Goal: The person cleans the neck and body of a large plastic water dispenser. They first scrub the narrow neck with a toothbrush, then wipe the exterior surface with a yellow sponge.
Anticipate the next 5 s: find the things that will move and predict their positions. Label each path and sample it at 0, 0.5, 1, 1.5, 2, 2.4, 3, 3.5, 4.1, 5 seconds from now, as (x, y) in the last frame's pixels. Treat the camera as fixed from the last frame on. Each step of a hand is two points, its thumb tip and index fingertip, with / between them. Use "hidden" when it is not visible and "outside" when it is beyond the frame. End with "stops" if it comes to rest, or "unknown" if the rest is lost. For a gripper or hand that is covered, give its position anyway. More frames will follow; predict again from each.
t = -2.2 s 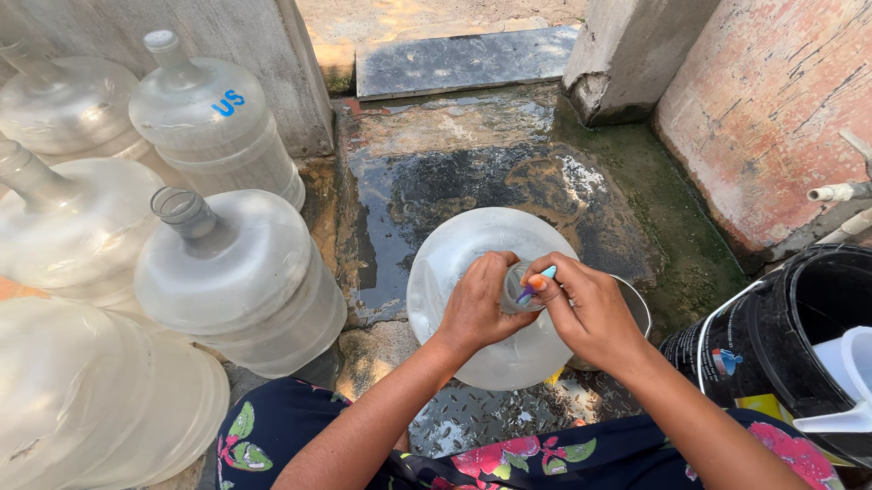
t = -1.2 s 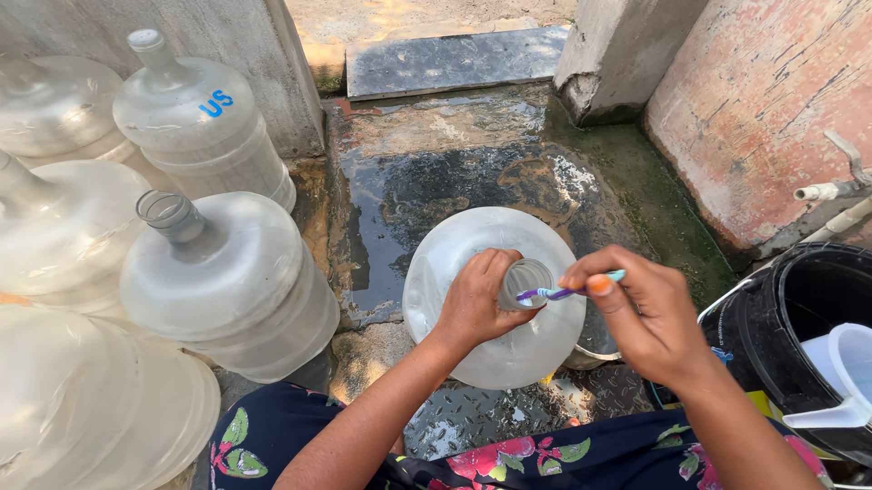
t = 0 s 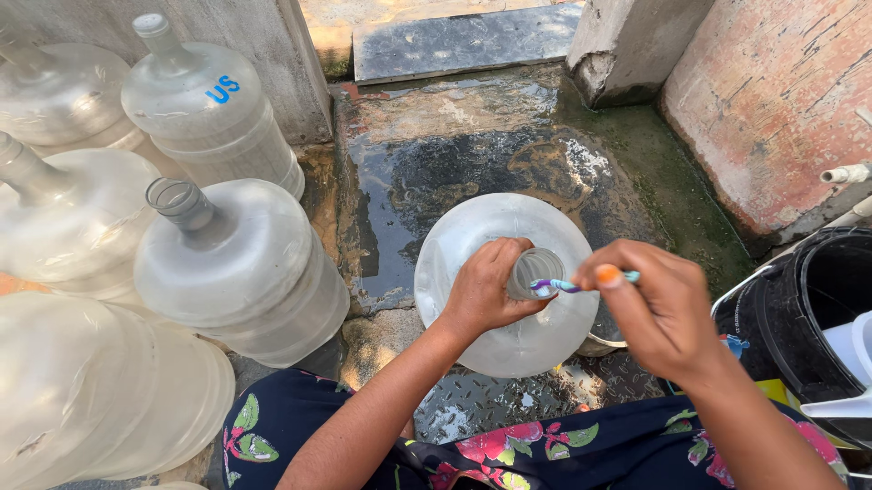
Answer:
purple and teal toothbrush: (580, 283) (602, 302) (597, 287) (582, 282) (559, 280) (550, 280) (543, 287) (557, 281) (551, 282) (617, 289)
left hand: (547, 300)/(530, 247) (531, 316)/(542, 254) (536, 318)/(547, 261) (537, 314)/(542, 261) (543, 315)/(538, 256) (540, 306)/(527, 248) (520, 323)/(537, 263) (521, 312)/(539, 257) (519, 317)/(540, 260) (526, 320)/(541, 263)
right hand: (604, 271)/(592, 281) (633, 280)/(612, 290) (622, 262)/(599, 274) (605, 261)/(588, 275) (572, 261)/(563, 271) (552, 257)/(551, 265) (545, 273)/(543, 276) (572, 268)/(566, 274) (566, 267)/(562, 273) (657, 271)/(633, 285)

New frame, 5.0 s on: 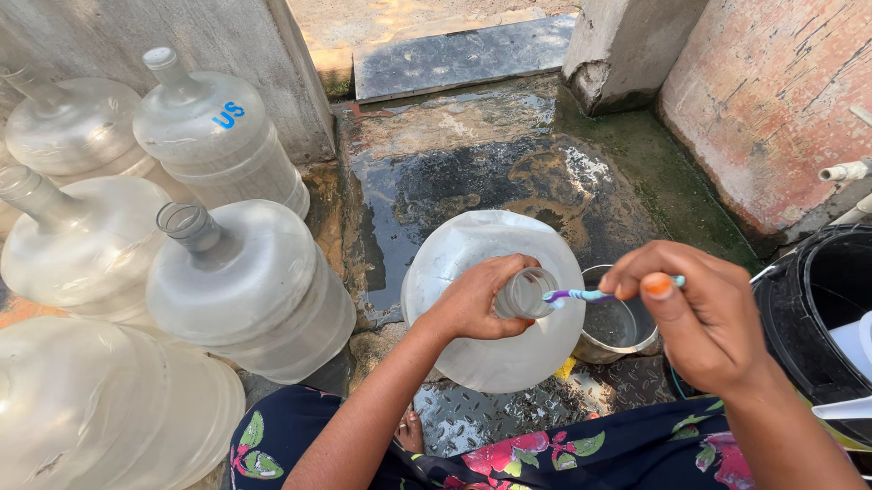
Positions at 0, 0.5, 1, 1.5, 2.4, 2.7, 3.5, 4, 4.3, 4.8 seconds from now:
purple and teal toothbrush: (605, 293) (578, 290) (540, 290) (538, 300) (597, 293) (554, 283) (597, 284) (571, 289) (548, 288) (567, 290)
left hand: (524, 327)/(536, 271) (531, 328)/(535, 271) (524, 312)/(515, 253) (515, 333)/(536, 274) (532, 313)/(516, 263) (535, 311)/(518, 269) (529, 310)/(505, 273) (534, 313)/(511, 272) (534, 310)/(520, 259) (536, 314)/(524, 268)
right hand: (641, 274)/(621, 289) (596, 271)/(584, 286) (550, 286)/(549, 285) (537, 283)/(541, 287) (627, 275)/(613, 287) (567, 258)/(564, 270) (632, 265)/(616, 283) (598, 269)/(587, 283) (562, 273)/(563, 281) (581, 281)/(583, 290)

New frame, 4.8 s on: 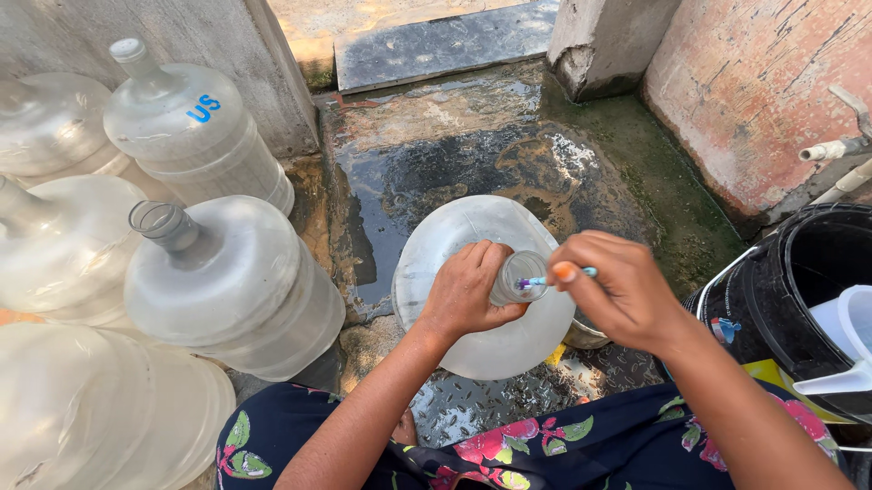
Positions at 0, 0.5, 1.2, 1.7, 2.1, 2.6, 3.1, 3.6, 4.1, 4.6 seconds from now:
purple and teal toothbrush: (550, 279) (567, 281) (534, 281) (571, 275) (523, 269) (517, 284) (536, 282) (547, 285) (580, 284) (598, 290)
left hand: (521, 304)/(508, 257) (522, 307)/(508, 263) (521, 310)/(507, 266) (514, 302)/(505, 252) (512, 293)/(501, 232) (503, 313)/(516, 255) (512, 314)/(519, 265) stops
right hand: (563, 270)/(566, 279) (580, 266)/(580, 281) (541, 267)/(545, 273) (599, 260)/(590, 277) (519, 283)/(526, 267) (511, 285)/(520, 278) (547, 268)/(548, 270) (562, 273)/(560, 275) (607, 274)/(601, 284) (625, 281)/(617, 290)

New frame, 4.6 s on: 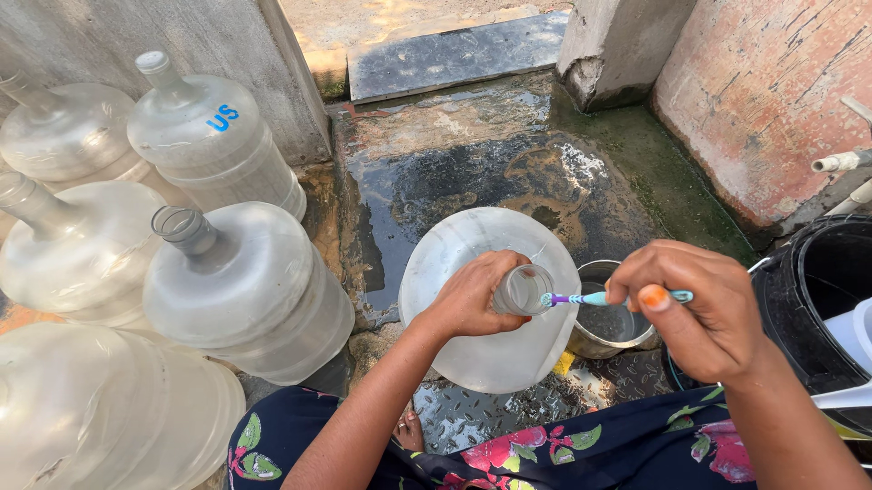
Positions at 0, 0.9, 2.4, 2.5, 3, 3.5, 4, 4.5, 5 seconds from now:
purple and teal toothbrush: (608, 297) (539, 287) (606, 296) (577, 294) (596, 298) (590, 307) (574, 298) (547, 296) (538, 298)
left hand: (523, 324)/(528, 271) (530, 318)/(528, 258) (518, 326)/(537, 270) (522, 327)/(539, 271) (529, 318)/(527, 260) (515, 326)/(534, 268) (529, 327)/(533, 271) (522, 329)/(532, 275) (528, 317)/(507, 275)
right hand: (634, 287)/(627, 297) (549, 283)/(549, 277) (634, 284)/(628, 295) (597, 284)/(591, 290) (617, 289)/(611, 298) (606, 297)/(599, 301) (591, 281)/(585, 289) (560, 280)/(561, 285) (544, 280)/(545, 282)

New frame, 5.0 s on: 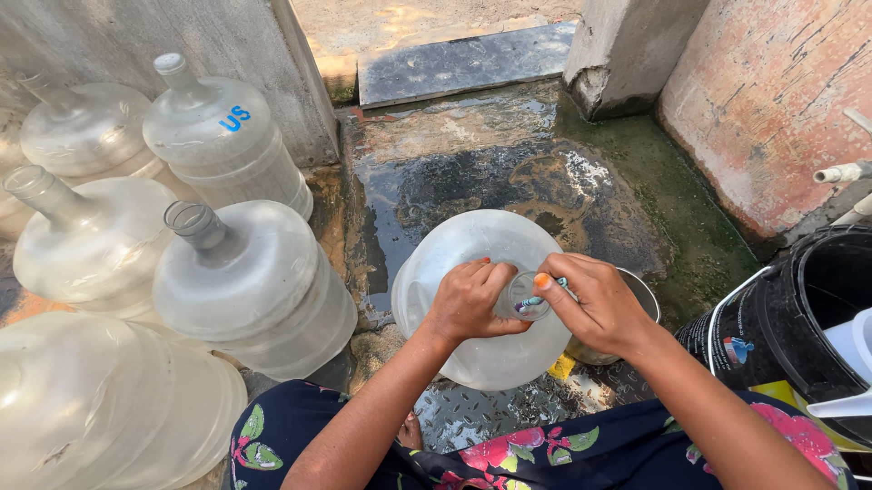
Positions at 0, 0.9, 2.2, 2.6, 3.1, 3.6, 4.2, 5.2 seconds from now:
purple and teal toothbrush: (538, 298) (604, 302) (564, 291) (581, 308) (586, 315) (558, 307) (546, 301) (536, 304)
left hand: (529, 317)/(509, 276) (535, 321)/(509, 283) (539, 322)/(528, 266) (506, 331)/(520, 270) (517, 334)/(538, 277) (524, 331)/(539, 275) (523, 325)/(529, 265) (527, 324)/(528, 268)
right hand: (545, 280)/(546, 283) (627, 286)/(619, 298) (576, 285)/(576, 288) (598, 305)/(595, 309) (596, 314)/(593, 314) (568, 308)/(569, 303) (561, 309)/(561, 303) (543, 301)/(548, 296)

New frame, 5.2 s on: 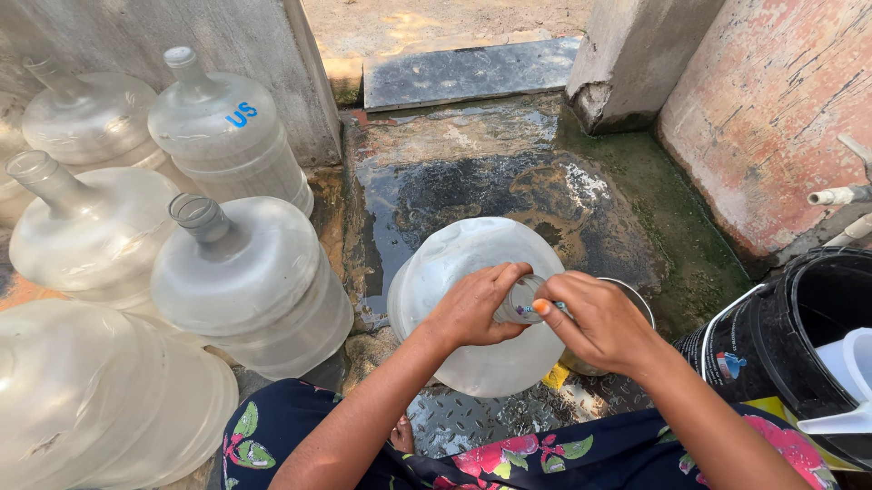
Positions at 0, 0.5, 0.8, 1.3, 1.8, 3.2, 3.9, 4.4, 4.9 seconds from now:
purple and teal toothbrush: (537, 308) (536, 311) (595, 312) (559, 303) (536, 310) (581, 319) (549, 301) (580, 305) (607, 310)
left hand: (526, 328)/(529, 271) (506, 340)/(535, 282) (511, 334)/(532, 271) (515, 326)/(520, 269) (503, 336)/(533, 281) (501, 343)/(524, 286) (516, 324)/(520, 272) (519, 331)/(526, 279) (512, 330)/(523, 281)
right hand: (544, 304)/(549, 300) (547, 308)/(548, 305) (615, 302)/(609, 308) (575, 299)/(573, 300) (548, 309)/(550, 305) (608, 312)/(600, 316) (566, 301)/(564, 298) (605, 306)/(605, 309) (633, 318)/(625, 315)

